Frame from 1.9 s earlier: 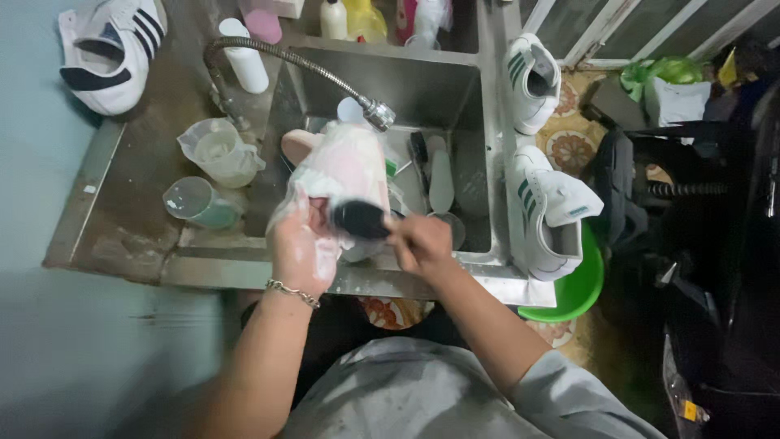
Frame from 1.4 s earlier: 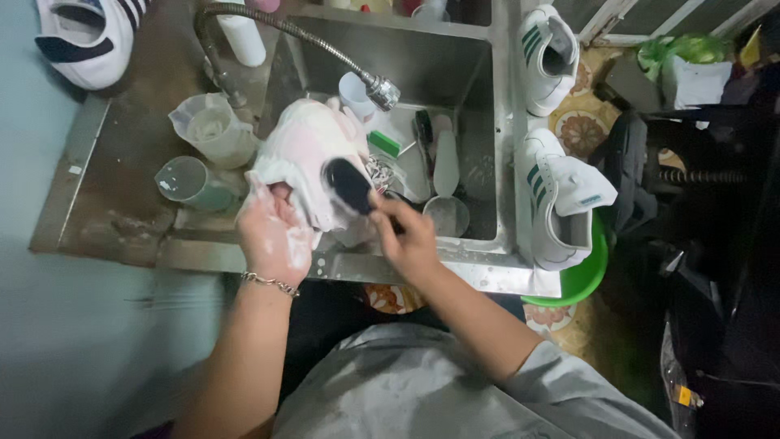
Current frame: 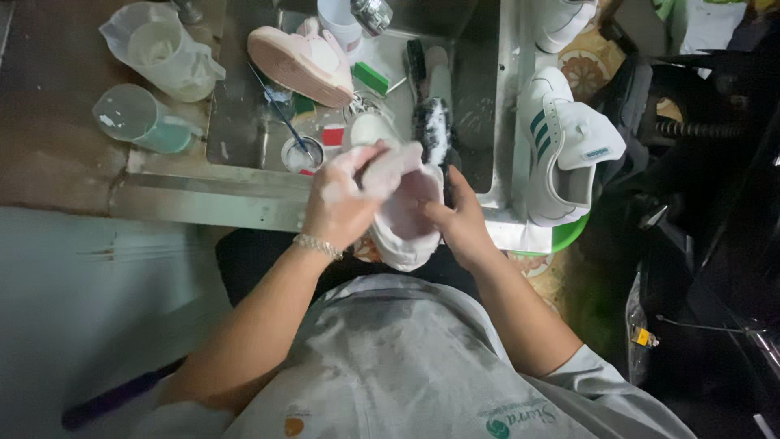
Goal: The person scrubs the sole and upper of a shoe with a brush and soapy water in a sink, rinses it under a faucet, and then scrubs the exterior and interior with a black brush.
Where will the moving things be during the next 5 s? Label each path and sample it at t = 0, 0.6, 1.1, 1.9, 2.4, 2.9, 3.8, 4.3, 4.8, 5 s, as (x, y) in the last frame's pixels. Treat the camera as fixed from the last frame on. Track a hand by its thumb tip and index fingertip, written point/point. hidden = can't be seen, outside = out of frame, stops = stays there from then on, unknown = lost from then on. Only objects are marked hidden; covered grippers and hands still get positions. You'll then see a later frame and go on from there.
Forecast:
soapy pink and white sneaker: (394, 193) (396, 199) (396, 199) (395, 208) (394, 202) (398, 200) (381, 194) (378, 166) (348, 107) (331, 88)
black scrubbing brush: (434, 134) (433, 122) (406, 162) (375, 174) (385, 159) (428, 132) (465, 121) (441, 136) (440, 96) (447, 165)
left hand: (393, 169)/(378, 144) (396, 151)/(377, 144) (389, 167)/(378, 158) (396, 167)/(385, 170) (390, 157)/(378, 175) (399, 165)/(393, 171) (390, 162)/(379, 156) (358, 102)/(344, 97) (312, 103)/(344, 105) (307, 77)/(327, 83)
right hand: (421, 204)/(425, 173) (448, 154)/(449, 139) (429, 171)/(431, 162) (410, 170)/(409, 156) (415, 166)/(414, 155) (441, 153)/(440, 138) (476, 150)/(478, 133) (419, 190)/(424, 189) (453, 124)/(452, 123) (465, 164)/(462, 168)

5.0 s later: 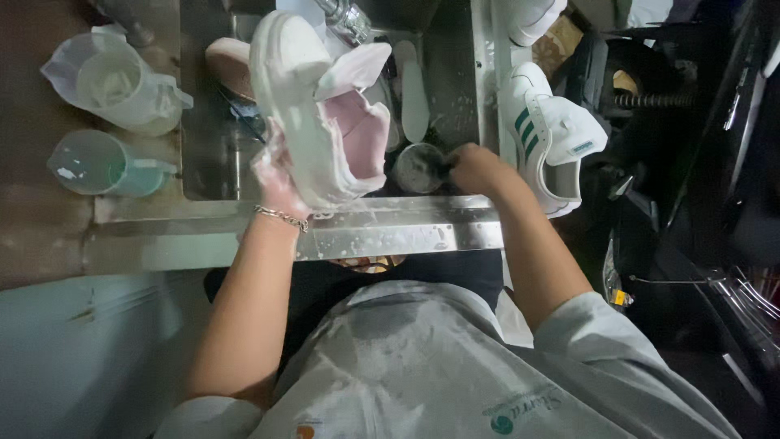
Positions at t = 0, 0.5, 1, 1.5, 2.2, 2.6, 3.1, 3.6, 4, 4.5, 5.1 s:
soapy pink and white sneaker: (317, 112) (317, 111) (324, 110) (325, 116) (335, 114) (349, 118) (353, 119) (354, 124) (356, 119) (363, 125) (353, 127)
black scrubbing brush: (433, 167) (423, 161) (376, 142) (384, 125) (381, 146) (390, 172) (396, 166) (415, 168) (398, 179) (422, 178) (409, 187)
left hand: (291, 104)/(312, 106) (292, 119)/(306, 112) (301, 101)/(314, 99) (315, 102)/(326, 114) (321, 101)/(336, 103) (331, 108)/(338, 102) (330, 121)/(346, 115) (338, 114)/(339, 108) (351, 115)/(342, 112) (355, 118)/(348, 118) (349, 129)/(343, 126)
right hand: (451, 164)/(447, 169) (446, 166)/(449, 170) (412, 150)/(401, 143) (416, 130)/(419, 129) (394, 158)/(396, 150) (400, 174)/(404, 165) (416, 176)/(420, 172) (427, 180)/(430, 177) (421, 186)/(422, 184) (432, 175)/(437, 173) (418, 200)/(421, 194)

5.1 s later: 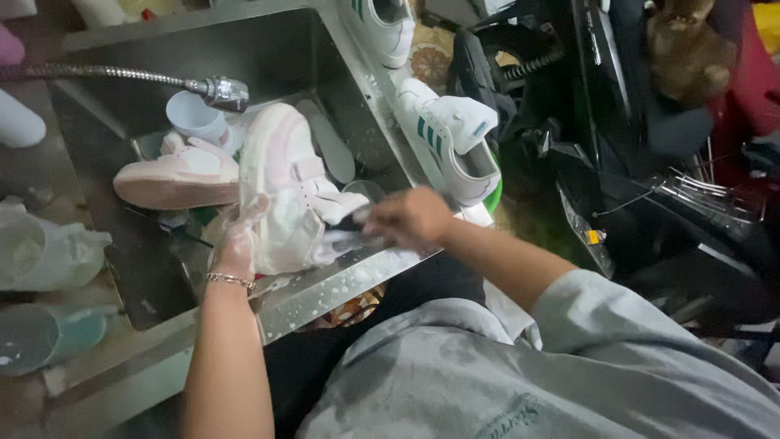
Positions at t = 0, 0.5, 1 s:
black scrubbing brush: (352, 222) (335, 256) (342, 257)
left hand: (279, 194)/(273, 194) (279, 194)/(268, 189) (289, 211)/(284, 197)
right hand: (365, 231)/(367, 224) (344, 257)/(347, 265) (361, 272)/(360, 267)

